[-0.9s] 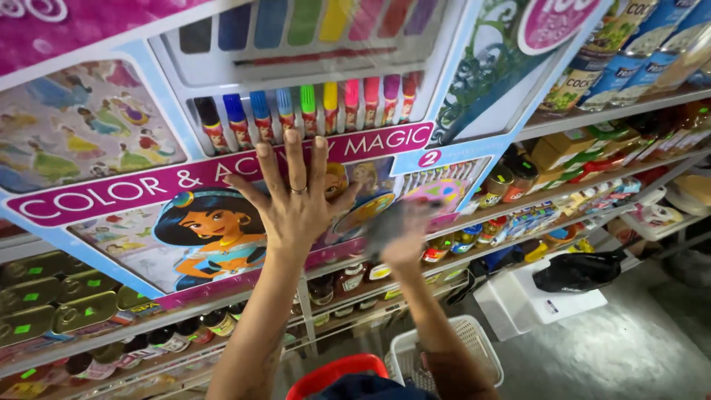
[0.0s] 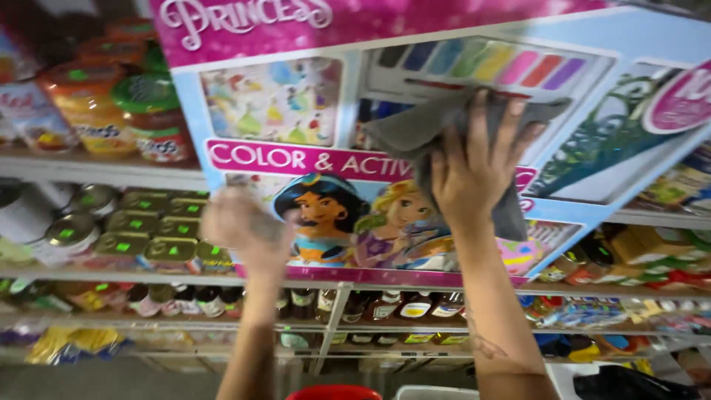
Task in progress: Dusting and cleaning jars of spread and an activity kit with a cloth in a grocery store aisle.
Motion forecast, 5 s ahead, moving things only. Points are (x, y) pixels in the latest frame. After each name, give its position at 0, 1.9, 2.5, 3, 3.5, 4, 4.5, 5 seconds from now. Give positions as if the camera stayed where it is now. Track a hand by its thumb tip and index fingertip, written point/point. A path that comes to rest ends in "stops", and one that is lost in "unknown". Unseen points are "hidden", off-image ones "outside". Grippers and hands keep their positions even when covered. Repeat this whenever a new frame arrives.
Disney Princess activity kit box: (422, 139) (455, 123) (461, 127) (459, 133) (439, 153) (483, 242) (500, 271) (455, 262)
gray cleaning cloth: (455, 144) (344, 48) (537, 8) (587, 40) (547, 91) (535, 200) (484, 198) (674, 259)
left hand: (299, 210)/(267, 209) (264, 187)/(277, 192) (260, 185)/(271, 186) (261, 189)/(271, 187) (245, 215)/(259, 215) (428, 210)/(400, 154) (438, 229)/(426, 206) (449, 245)/(405, 220)
right hand: (431, 143)/(441, 122) (325, 60)/(318, 16) (474, 47)/(493, 15) outside (497, 27)/outside (507, 143)/(538, 164) (438, 215)/(457, 197) (710, 266)/(708, 239)

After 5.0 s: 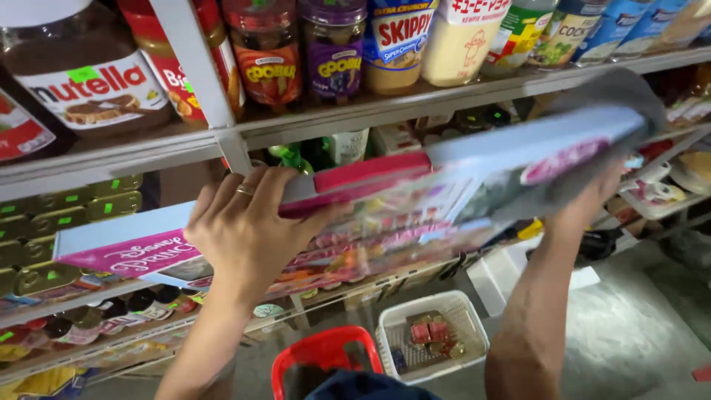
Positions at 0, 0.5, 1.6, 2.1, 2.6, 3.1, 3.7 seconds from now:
Disney Princess activity kit box: (367, 211) (362, 248) (385, 179) (493, 131) (384, 101) (398, 133) (367, 145)
gray cleaning cloth: (594, 139) (594, 178) (510, 269) (537, 213) (420, 147) (421, 112) (465, 70)
left hand: (352, 195)/(291, 181) (341, 223)/(281, 221) (303, 114)/(273, 74) (525, 260)/(482, 204) (406, 250)/(390, 227) (358, 269)/(355, 228) (307, 290)/(300, 257)
right hand: (631, 138)/(627, 106) (568, 207)/(568, 194) (516, 228)/(519, 206) (542, 178)/(554, 170) (420, 180)/(416, 191) (427, 98)/(431, 67) (475, 68)/(468, 69)

